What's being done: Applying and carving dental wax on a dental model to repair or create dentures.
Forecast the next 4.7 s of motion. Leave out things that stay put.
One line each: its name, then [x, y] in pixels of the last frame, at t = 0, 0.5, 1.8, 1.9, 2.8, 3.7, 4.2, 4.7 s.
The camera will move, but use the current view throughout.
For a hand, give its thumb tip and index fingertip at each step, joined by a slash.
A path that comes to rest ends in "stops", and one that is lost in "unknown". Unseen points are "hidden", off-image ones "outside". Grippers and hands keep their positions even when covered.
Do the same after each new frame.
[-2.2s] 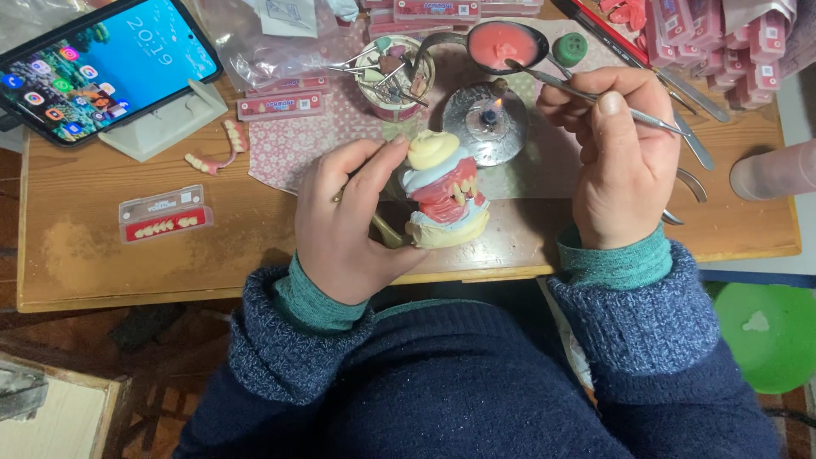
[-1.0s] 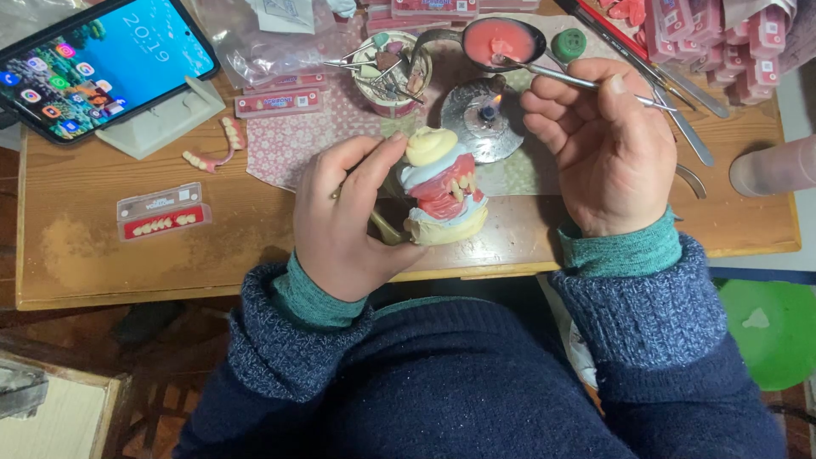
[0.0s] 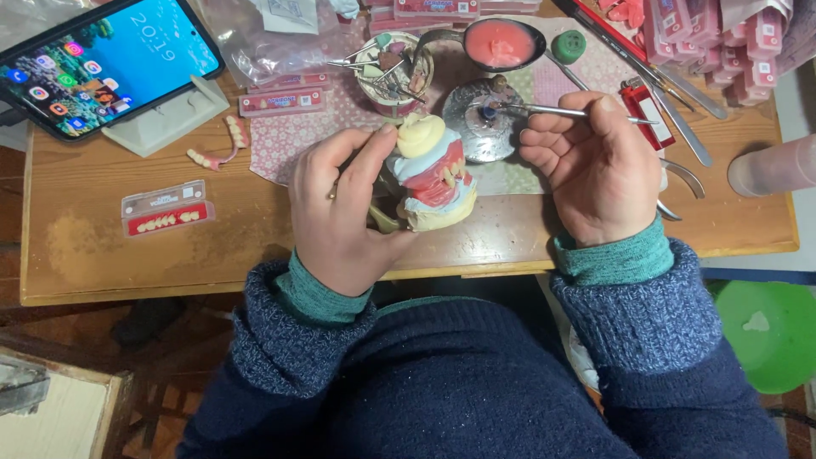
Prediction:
metal wax spatula: [576, 113] [575, 119] [573, 206] [575, 213] [573, 238] [574, 239] [571, 238] [589, 234]
right hand: [607, 103]/[572, 102] [616, 108]/[579, 112] [595, 205]/[568, 203] [596, 213]/[567, 209] [582, 244]/[559, 222] [581, 244]/[558, 222] [574, 240]/[553, 221] [613, 240]/[581, 229]

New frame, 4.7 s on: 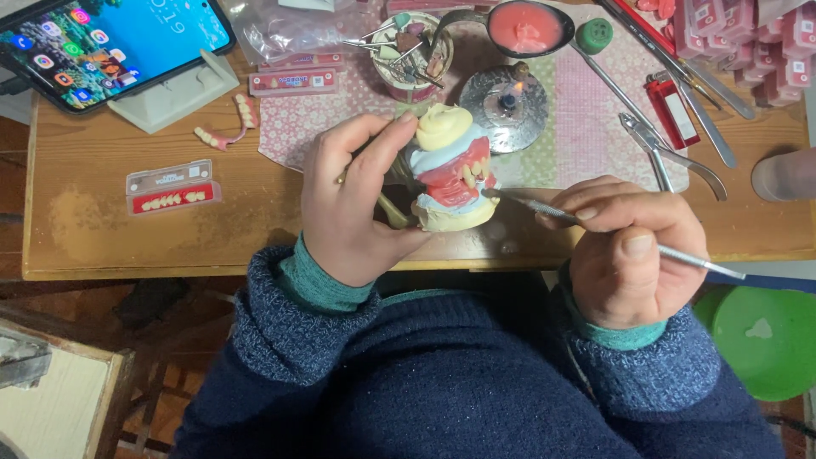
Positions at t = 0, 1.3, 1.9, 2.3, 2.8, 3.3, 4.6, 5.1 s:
metal wax spatula: [612, 232] [604, 217] [669, 78] [633, 72] [622, 62] [629, 67] [609, 64] [602, 101]
left hand: [438, 214]/[407, 119] [437, 225]/[413, 121] [430, 230]/[410, 118] [431, 223]/[413, 117] [433, 222]/[414, 120] [433, 219]/[413, 118] [435, 221]/[414, 119] [429, 212]/[407, 111]
right hand: [639, 239]/[602, 227] [624, 221]/[594, 213] [703, 73]/[663, 77] [656, 64]/[622, 61] [663, 47]/[617, 52] [657, 71]/[625, 57] [660, 54]/[606, 52] [648, 91]/[602, 89]

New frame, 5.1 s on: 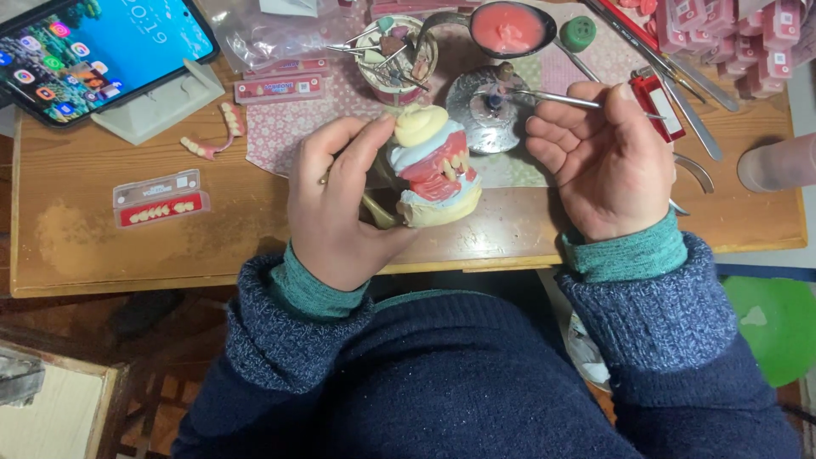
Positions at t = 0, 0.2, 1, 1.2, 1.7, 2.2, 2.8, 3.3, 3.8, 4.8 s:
dental model on brass articulator: [431, 167] [431, 165] [430, 165] [429, 165] [430, 168] [431, 170] [434, 173] [434, 173] [435, 175] [439, 184]
metal wax spatula: [581, 102] [582, 102] [585, 104] [586, 113] [569, 203] [570, 224] [535, 259] [529, 261] [573, 262] [584, 217]
left hand: [415, 218]/[387, 120] [414, 209]/[387, 120] [410, 216]/[387, 119] [410, 215]/[384, 120] [423, 210]/[383, 121] [422, 215]/[382, 123] [428, 224]/[385, 127] [428, 224]/[388, 127] [424, 221]/[387, 129] [438, 237]/[396, 134]
right hand: [625, 91]/[581, 90] [621, 91]/[578, 90] [625, 91]/[581, 92] [630, 99]/[584, 106] [596, 199]/[559, 199] [582, 233]/[559, 219] [514, 257]/[516, 233] [503, 257]/[508, 236] [565, 256]/[557, 238] [599, 220]/[573, 216]

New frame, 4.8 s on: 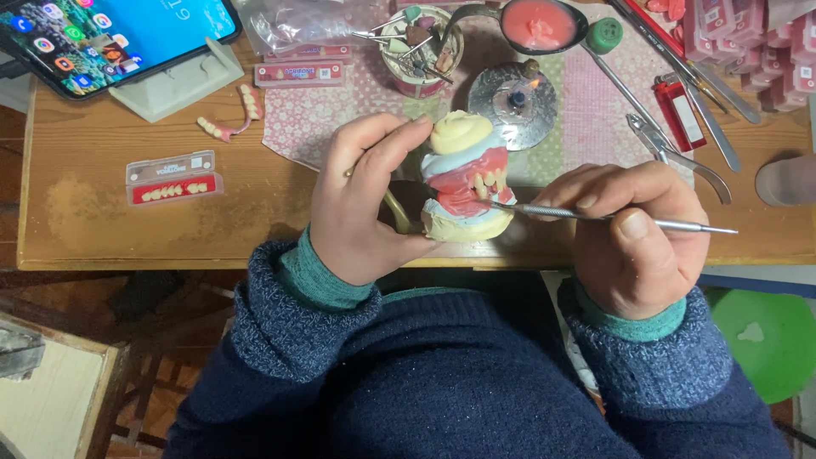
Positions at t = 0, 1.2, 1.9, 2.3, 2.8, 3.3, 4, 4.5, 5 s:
dental model on brass articulator: [463, 177] [463, 184] [468, 213] [466, 222] [466, 224] [462, 213] [403, 171] [397, 155] [406, 162]
metal wax spatula: [612, 218] [622, 212] [562, 154] [550, 168] [558, 179] [550, 167] [500, 169] [556, 172] [548, 157]
left hand: [455, 231]/[423, 123] [448, 234]/[427, 129] [451, 241]/[438, 159] [458, 246]/[441, 155] [464, 251]/[448, 150] [436, 249]/[476, 132] [440, 212]/[343, 106] [441, 206]/[347, 80] [444, 210]/[354, 93]
right hand: [629, 222]/[599, 217] [634, 212]/[613, 212] [484, 270]/[545, 192] [473, 273]/[538, 207] [466, 275]/[542, 219] [456, 277]/[533, 207] [408, 283]/[480, 177] [562, 165]/[522, 170] [558, 138]/[520, 142]

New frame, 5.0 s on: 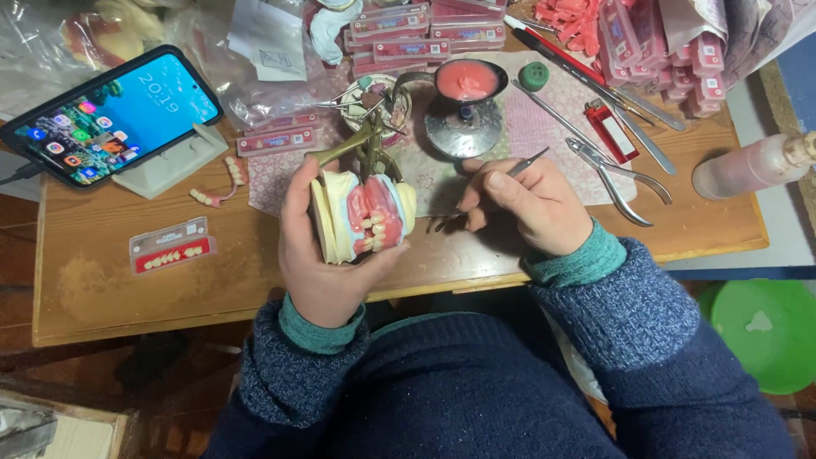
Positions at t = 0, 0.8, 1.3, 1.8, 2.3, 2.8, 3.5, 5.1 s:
dental model on brass articulator: [362, 210] [366, 191] [370, 194] [382, 201] [390, 205] stops
metal wax spatula: [491, 190] [548, 104] [544, 112] stops
left hand: [403, 247]/[309, 160] [411, 229]/[314, 144] [409, 232]/[322, 144] [410, 238]/[342, 149] [418, 239]/[351, 153] [420, 248]/[348, 154] stops
right hand: [494, 174]/[466, 179] [566, 89]/[529, 95] [568, 99]/[531, 99] stops

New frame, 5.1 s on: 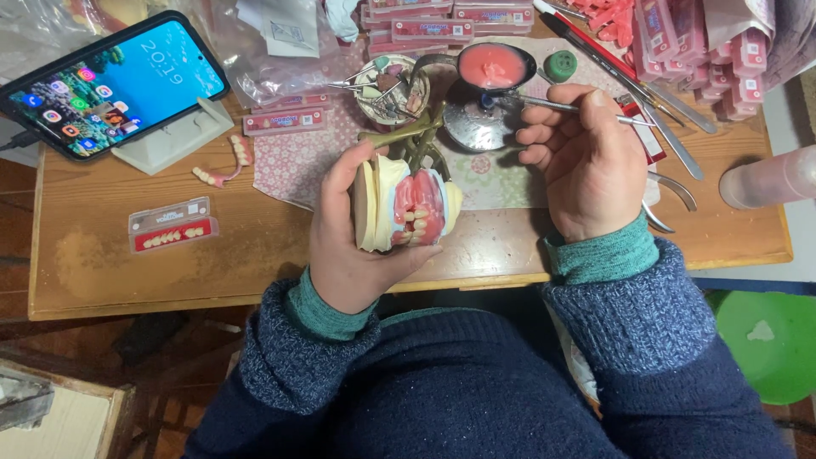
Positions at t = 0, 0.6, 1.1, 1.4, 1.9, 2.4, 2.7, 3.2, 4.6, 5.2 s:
metal wax spatula: [573, 110] [571, 110] [572, 112] [583, 101] [579, 103] [579, 103] [581, 103] [571, 102] [522, 205] [584, 102]
right hand: [602, 96]/[561, 93] [600, 97]/[558, 92] [603, 98]/[560, 96] [623, 88]/[580, 89] [613, 88]/[575, 86] [612, 87]/[573, 88] [610, 86]/[570, 88] [603, 89]/[565, 87] [551, 203]/[520, 205] [616, 82]/[577, 92]

